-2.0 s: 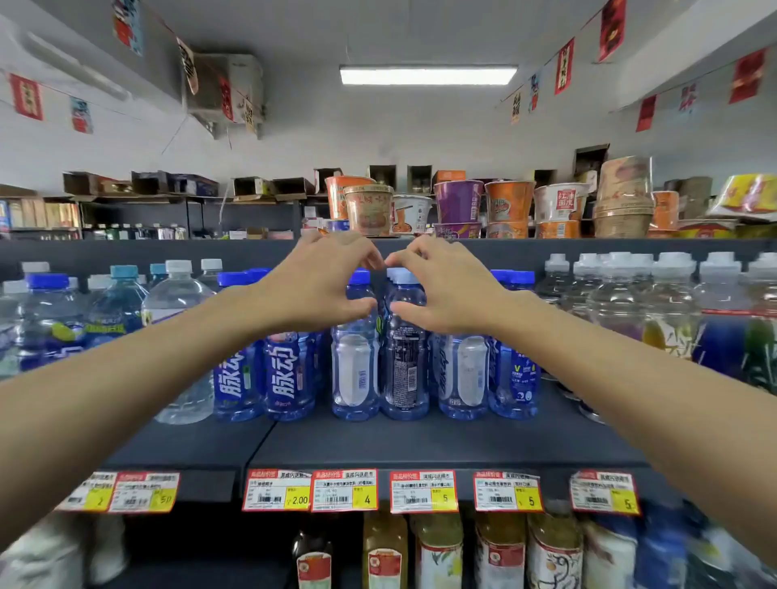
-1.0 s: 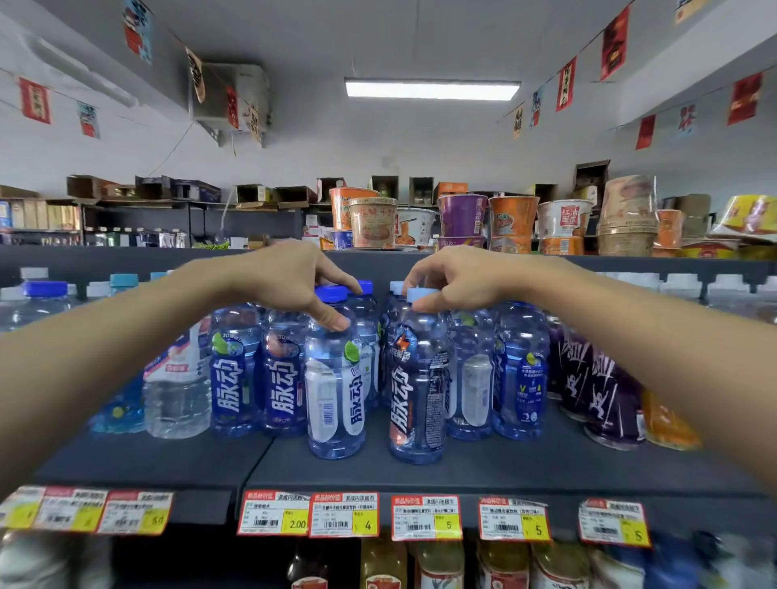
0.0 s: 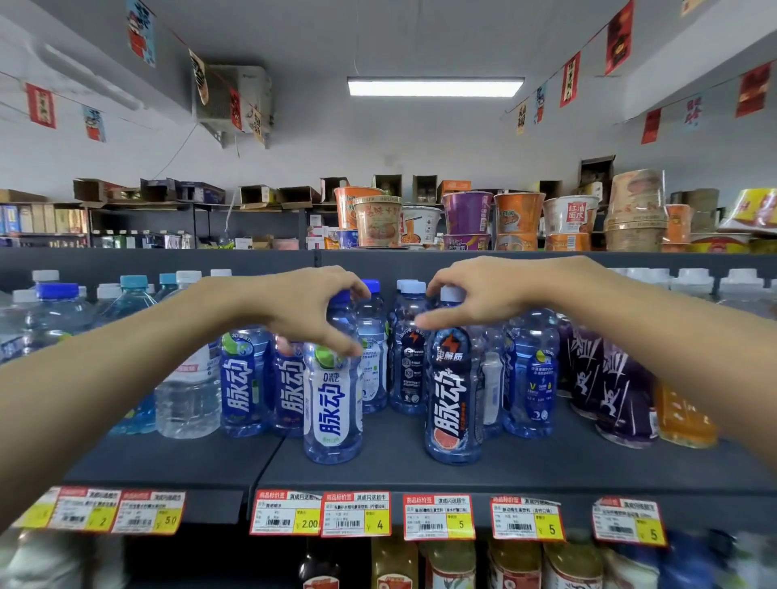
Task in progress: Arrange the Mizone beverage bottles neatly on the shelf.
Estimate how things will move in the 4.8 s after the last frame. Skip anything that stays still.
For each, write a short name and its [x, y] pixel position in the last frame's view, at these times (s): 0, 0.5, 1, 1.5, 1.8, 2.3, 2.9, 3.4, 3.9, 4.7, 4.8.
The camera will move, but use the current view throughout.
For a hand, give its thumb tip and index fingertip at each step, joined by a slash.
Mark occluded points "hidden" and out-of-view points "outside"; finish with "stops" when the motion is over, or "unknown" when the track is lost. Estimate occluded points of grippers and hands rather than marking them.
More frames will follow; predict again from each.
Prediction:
lime Mizone bottle with white label: [333, 384] [333, 383] [333, 383] [333, 383] [333, 383] [333, 383] [333, 383] [334, 379] [362, 384] stops
electrolyte Mizone bottle with dark label: [454, 383] [456, 384] [456, 384] [456, 384] [456, 384] [456, 384] [456, 384] [455, 379] [427, 385] stops
electrolyte Mizone bottle with dark label: [409, 350] [409, 350] [408, 337] [409, 346] [408, 347] [410, 353] [412, 359] [398, 321] stops
left hand: [361, 351]/[368, 295] [387, 285]/[388, 278] [370, 296]/[380, 287] [384, 295]/[383, 287] [371, 297]/[384, 289] [383, 301]/[378, 297] [389, 279]/[380, 282] [358, 299]/[352, 293] [383, 313]/[384, 287] [379, 304]/[383, 287] [379, 306]/[384, 289]
right hand: [416, 322]/[428, 294] [416, 280]/[400, 276] [398, 290]/[407, 288] [406, 301]/[408, 290] [404, 300]/[403, 288] [408, 299]/[405, 289] [399, 288]/[409, 285] [432, 298]/[436, 295] [409, 323]/[410, 297] [411, 320]/[408, 295] [411, 321]/[406, 292]

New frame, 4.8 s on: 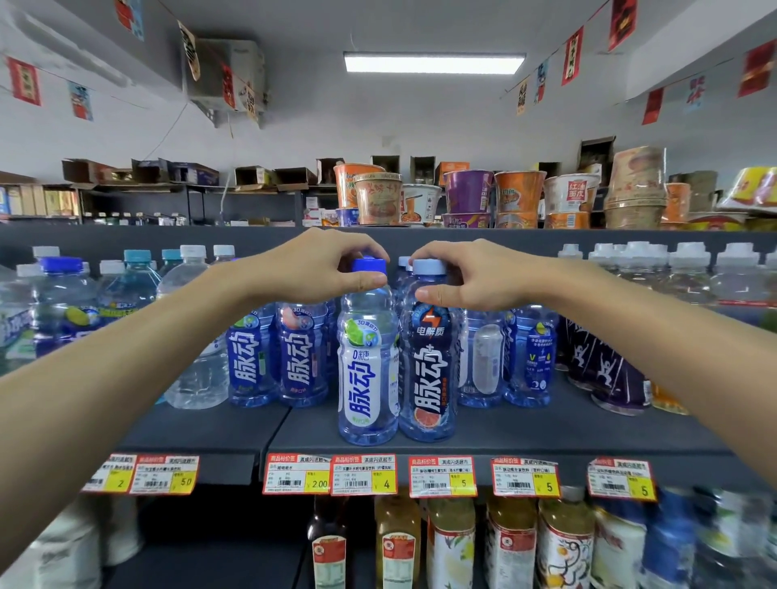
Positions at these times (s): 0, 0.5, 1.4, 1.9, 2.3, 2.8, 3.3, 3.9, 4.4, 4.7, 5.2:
lime Mizone bottle with white label: [368, 357] [380, 370] stops
peach Mizone bottle with white label: [482, 345] [482, 345] [483, 339] [492, 346] [502, 350] [502, 352] [487, 352] [475, 355] stops
lemon Mizone bottle with blue label: [529, 342] [529, 342] [531, 340] [548, 344] [556, 348] [558, 349] [574, 349] stops
peach Mizone bottle with white label: hidden hidden hidden hidden hidden hidden hidden [496, 293] [470, 303] [478, 307] [483, 307]
lemon Mizone bottle with blue label: hidden hidden [525, 297] [525, 297] [525, 297] [525, 297] [525, 297] [525, 297] [527, 324] stops
left hand: [384, 277]/[389, 261] [458, 266]/[454, 241] [501, 287]/[478, 258] [492, 272]/[491, 271] [530, 292]/[513, 269] [534, 317]/[521, 272] [510, 321]/[506, 280] [527, 244]/[500, 250] [461, 264]/[461, 260] [459, 260]/[477, 263] [461, 261]/[480, 267]
right hand: [416, 292]/[410, 264] [452, 308]/[444, 254] [519, 286]/[516, 254] [543, 270]/[528, 264] [543, 280]/[535, 265] [555, 318]/[530, 268] [571, 321]/[552, 270] [534, 260]/[517, 247] [516, 265]/[495, 260] [497, 268]/[524, 270] [502, 271]/[519, 278]

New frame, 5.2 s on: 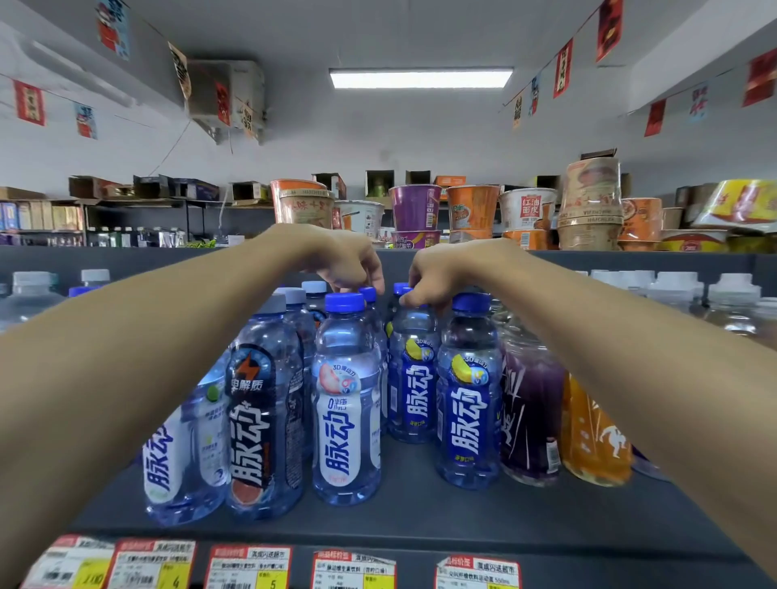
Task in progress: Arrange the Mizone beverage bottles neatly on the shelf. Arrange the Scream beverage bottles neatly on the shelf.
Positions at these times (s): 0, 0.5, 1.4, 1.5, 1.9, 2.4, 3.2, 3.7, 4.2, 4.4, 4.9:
peach Mizone bottle with white label: [347, 406] [347, 406] [346, 403] [346, 404] [339, 412] [333, 425] [319, 435] [317, 432] [408, 483] stops
lemon Mizone bottle with blue label: [470, 396] [470, 396] [464, 397] [454, 400] [436, 406] [419, 417] [415, 416] [416, 414] [416, 424] stops
lemon Mizone bottle with blue label: [415, 370] [411, 377] [400, 392] [400, 392] [400, 392] hidden hidden hidden hidden hidden hidden
orange Scream bottle: [597, 415] [597, 415] [597, 415] [597, 415] [597, 415] [597, 415] [597, 415] [597, 415] [597, 415] [597, 415] [623, 393]
left hand: [352, 289]/[373, 296] [337, 280]/[366, 299] [375, 324]/[370, 300] [369, 318]/[365, 299] [364, 319]/[366, 298] [367, 329]/[366, 304] [357, 384]/[368, 314] [359, 375]/[376, 306] [454, 333]/[451, 286] [518, 330]/[508, 280] [583, 345]/[542, 266]
right hand: [399, 301]/[424, 308] [400, 297]/[420, 303] [432, 314]/[436, 311] [424, 314]/[433, 314] [407, 313]/[414, 312] [384, 314]/[402, 306] [405, 372]/[389, 303] [406, 372]/[399, 293] [480, 350]/[467, 274] [533, 342]/[514, 293] [572, 317]/[568, 275]

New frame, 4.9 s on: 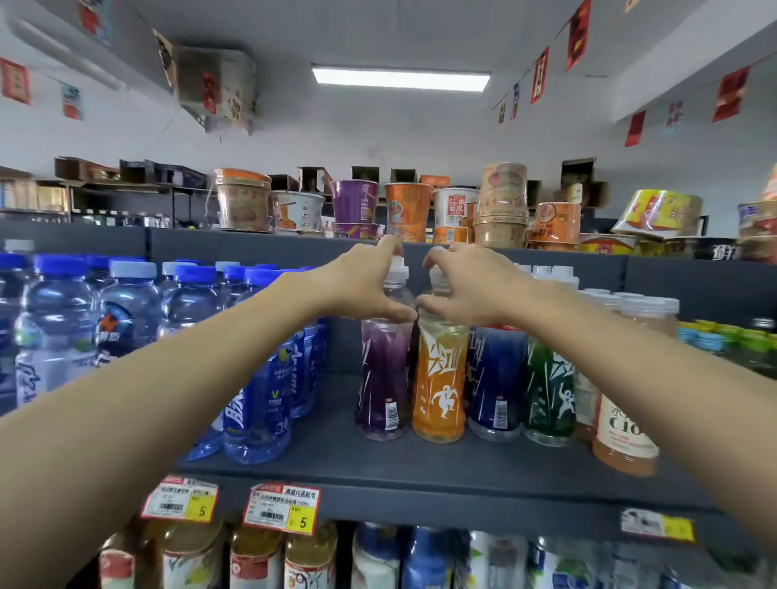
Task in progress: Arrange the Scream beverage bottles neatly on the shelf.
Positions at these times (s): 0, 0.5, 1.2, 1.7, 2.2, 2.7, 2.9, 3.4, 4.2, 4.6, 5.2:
purple Scream bottle: [385, 358] [371, 363] [360, 365] [357, 364] [336, 363] stops
orange Scream bottle: [441, 361] [442, 368] [442, 373] [446, 374] [502, 381] [514, 380] stops
left hand: [416, 319]/[401, 253] [404, 314]/[390, 252] [390, 345]/[382, 266] [366, 356]/[375, 278] [346, 360]/[354, 281] [376, 332]/[378, 268] [395, 307]/[390, 263] [406, 288]/[384, 268] [382, 274]/[403, 264] [397, 303]/[392, 268] [397, 290]/[384, 278]
right hand: [413, 297]/[424, 262] [419, 283]/[424, 271] [425, 336]/[425, 268] [428, 346]/[434, 273] [473, 353]/[491, 275] [451, 318]/[473, 251] [431, 300]/[443, 252] [456, 272]/[436, 269] [442, 278]/[445, 272] [428, 301]/[444, 271] [427, 290]/[432, 256]

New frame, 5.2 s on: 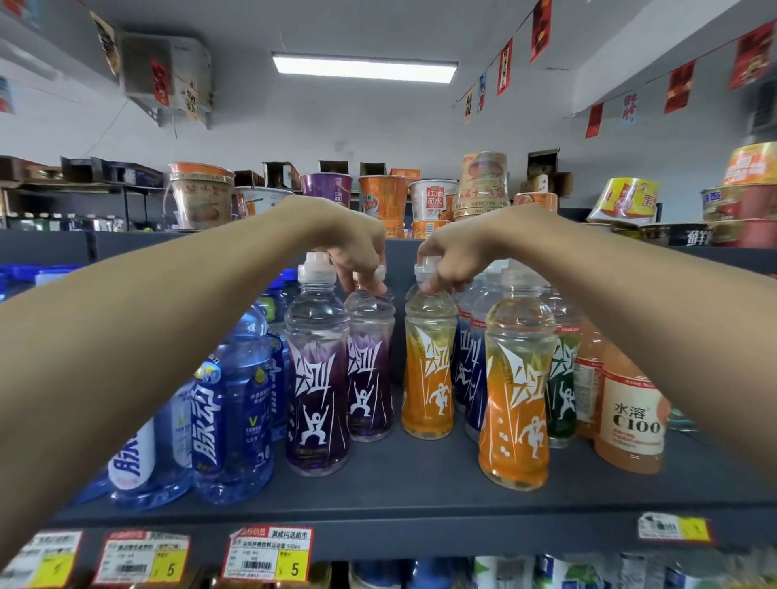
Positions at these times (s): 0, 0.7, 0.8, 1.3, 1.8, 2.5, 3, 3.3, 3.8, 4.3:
purple Scream bottle: [317, 370] [317, 370] [320, 370] [325, 373] [375, 384] [374, 384] [365, 382] stops
orange Scream bottle: [516, 381] [516, 381] [515, 380] [515, 379] [476, 382] [466, 381] [433, 380] [432, 380] [442, 382] [444, 384]
left hand: [384, 291]/[367, 278] [355, 309]/[345, 264] [344, 333]/[341, 288] [346, 341]/[354, 295] [408, 339]/[412, 282] [390, 357]/[405, 265] [382, 357]/[397, 255] [380, 345]/[396, 259] [376, 350]/[396, 257] [379, 352]/[399, 261]
right hand: [417, 289]/[418, 252] [451, 303]/[448, 270] [455, 315]/[461, 295] [488, 351]/[475, 325] [420, 333]/[441, 300] [450, 340]/[443, 262] [402, 337]/[411, 261] [409, 347]/[412, 262] [424, 346]/[421, 262] [424, 350]/[423, 261]

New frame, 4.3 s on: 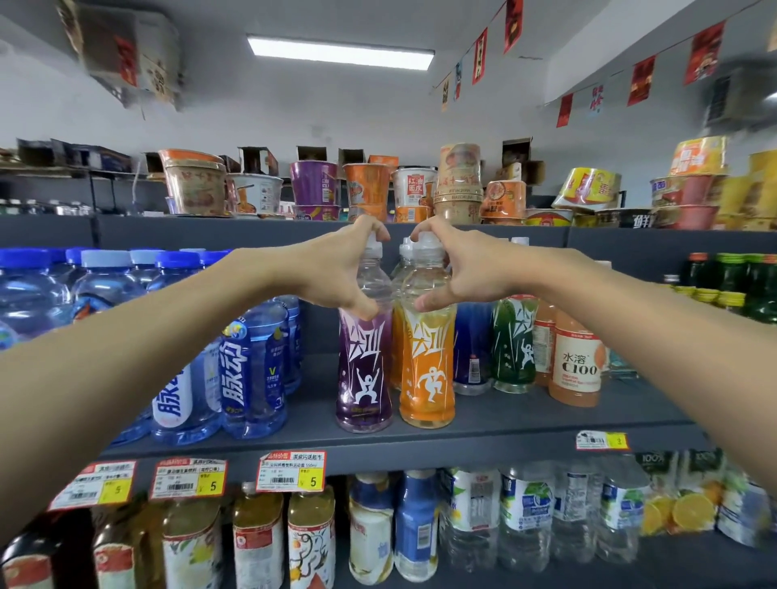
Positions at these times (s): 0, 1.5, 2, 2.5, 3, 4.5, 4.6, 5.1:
purple Scream bottle: [364, 342] [368, 342] [379, 369] stops
left hand: [375, 313]/[390, 238] [388, 314]/[383, 223] [502, 277]/[501, 217] [498, 296]/[468, 248] [468, 291]/[482, 255] [492, 224]/[477, 226] [483, 231]/[470, 228] [466, 244]/[456, 242]
right hand: [411, 309]/[409, 238] [408, 318]/[414, 222] [517, 287]/[510, 234] [502, 262]/[502, 238] [519, 260]/[502, 244] [505, 234]/[495, 226] [503, 242]/[489, 226] [493, 258]/[489, 249]

